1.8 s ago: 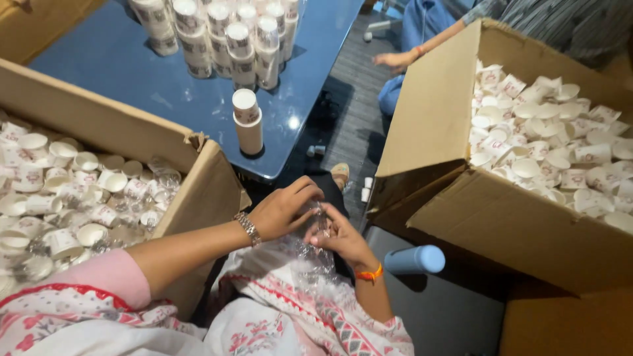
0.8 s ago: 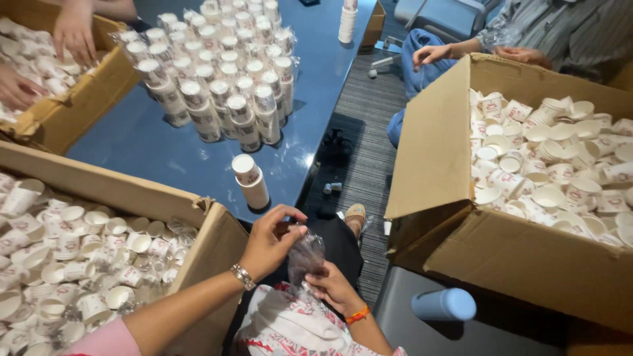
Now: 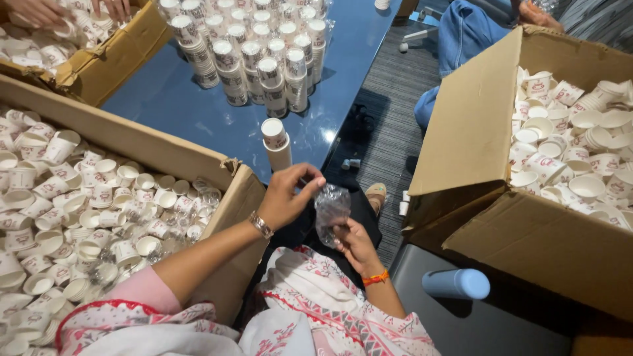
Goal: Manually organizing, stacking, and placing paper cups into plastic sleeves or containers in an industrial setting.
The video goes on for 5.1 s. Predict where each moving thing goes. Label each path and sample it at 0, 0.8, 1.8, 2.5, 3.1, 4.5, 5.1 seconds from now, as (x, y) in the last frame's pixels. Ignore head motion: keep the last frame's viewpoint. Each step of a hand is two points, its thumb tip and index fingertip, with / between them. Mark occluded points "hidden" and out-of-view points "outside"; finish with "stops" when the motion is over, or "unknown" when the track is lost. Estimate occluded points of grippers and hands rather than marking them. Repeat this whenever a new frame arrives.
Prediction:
clear plastic sleeve: (332, 213) (303, 221) (327, 219) (313, 191) (312, 173) (290, 173) (337, 223)
left hand: (323, 183)/(318, 180) (314, 149)/(298, 172) (329, 172)/(319, 179) (304, 153)/(298, 149) (220, 96)/(229, 100) (266, 132)/(266, 140) (308, 153)/(308, 152)
right hand: (336, 228)/(333, 223) (356, 194)/(339, 186) (347, 183)/(354, 177) (333, 215)/(335, 212) (345, 197)/(346, 196) (339, 175)/(336, 176) (312, 157)/(307, 153)

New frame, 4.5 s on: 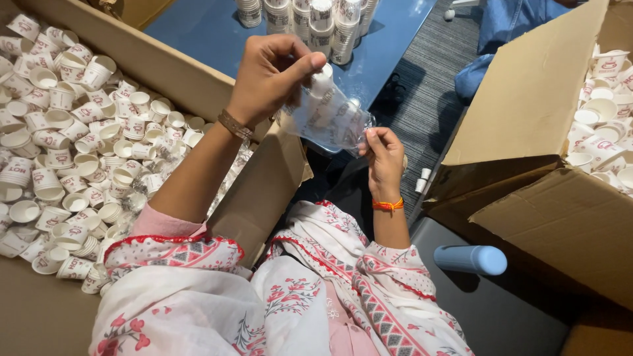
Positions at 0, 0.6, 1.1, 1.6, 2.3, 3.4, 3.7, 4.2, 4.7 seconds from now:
clear plastic sleeve: (326, 117) (368, 177) (290, 96) (326, 70) (439, 151) (348, 193) (350, 189) (345, 192) (346, 201)
stack of white paper cups: (320, 97) (320, 97) (320, 97) (340, 108) (418, 140) (366, 186) (363, 186) (356, 190) (355, 197)
left hand: (319, 58)/(315, 70) (349, 99)/(347, 98) (317, 81)/(312, 85) (317, 105)/(319, 96) (372, 115)/(365, 130) (367, 142)/(359, 150) (361, 134)/(351, 130) (377, 159)/(365, 143) (376, 160)/(360, 163)
right hand: (371, 131)/(367, 132) (352, 103)/(347, 99) (347, 98)/(347, 102) (347, 107)/(345, 109) (372, 149)/(374, 142) (359, 172)/(374, 154) (345, 178)/(359, 161) (360, 173)/(370, 161) (364, 173)/(375, 152)

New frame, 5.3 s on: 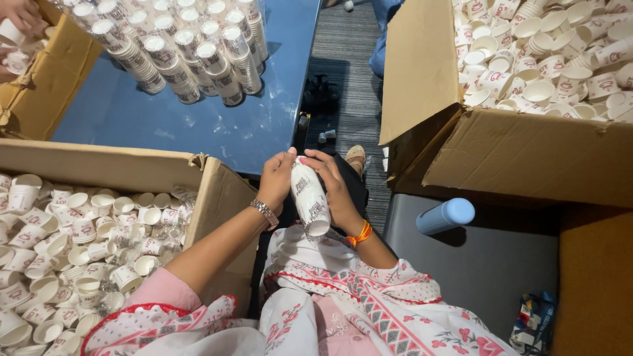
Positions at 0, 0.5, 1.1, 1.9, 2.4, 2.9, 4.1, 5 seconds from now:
clear plastic sleeve: (310, 198) (313, 170) (252, 106) (244, 79) stops
stack of white paper cups: (310, 198) (313, 171) (252, 108) (244, 81) stops
left hand: (293, 150)/(299, 165) (294, 154)/(286, 145) (268, 134)/(258, 128) (289, 140)/(277, 132) (353, 219)/(357, 200) (349, 273)/(357, 255) (222, 243)/(214, 232) (159, 260)/(131, 258)
right hand: (297, 200)/(300, 160) (298, 187)/(302, 164) (262, 133)/(274, 114) (255, 118)/(276, 90) (258, 124)/(271, 103) stops

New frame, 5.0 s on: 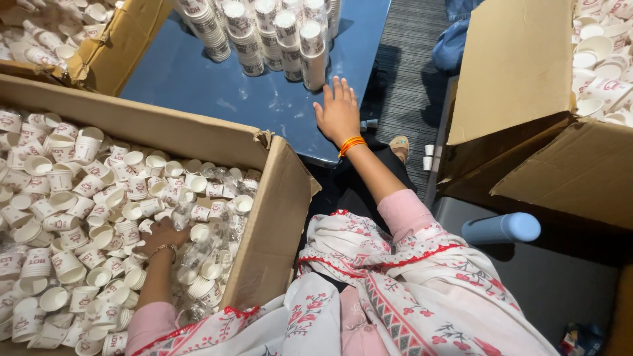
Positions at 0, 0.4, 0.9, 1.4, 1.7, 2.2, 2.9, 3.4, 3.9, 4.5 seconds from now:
crumpled clear plastic sleeve: (181, 210) (178, 214) (186, 207) (129, 154) (293, 121) (314, 105) (270, 92) (246, 98) (243, 89) (288, 92)
white printed paper cup: hidden hidden hidden (174, 160) (310, 121) (331, 112) (331, 108) hidden hidden hidden
white printed paper cup: hidden hidden hidden hidden hidden hidden (299, 132) (325, 119) (332, 100) hidden
white printed paper cup: hidden hidden hidden hidden hidden hidden hidden (276, 103) (282, 99) (322, 111)
left hand: (192, 226)/(165, 220) (189, 234)/(158, 232) (201, 228)/(187, 215) (180, 164)/(160, 158) (313, 140)/(288, 107) (323, 124)/(305, 103) (290, 98)/(294, 87) (260, 94)/(269, 86) (292, 105)/(275, 82) (306, 120)/(287, 93)
right hand: (314, 105)/(327, 85) (314, 105)/(326, 85) (316, 103)/(328, 84) (314, 109)/(324, 87) (329, 119)/(315, 98) (325, 121)/(324, 94) (294, 145)/(302, 113) (311, 128)/(325, 101) (321, 103)/(331, 83) (316, 113)/(319, 89)

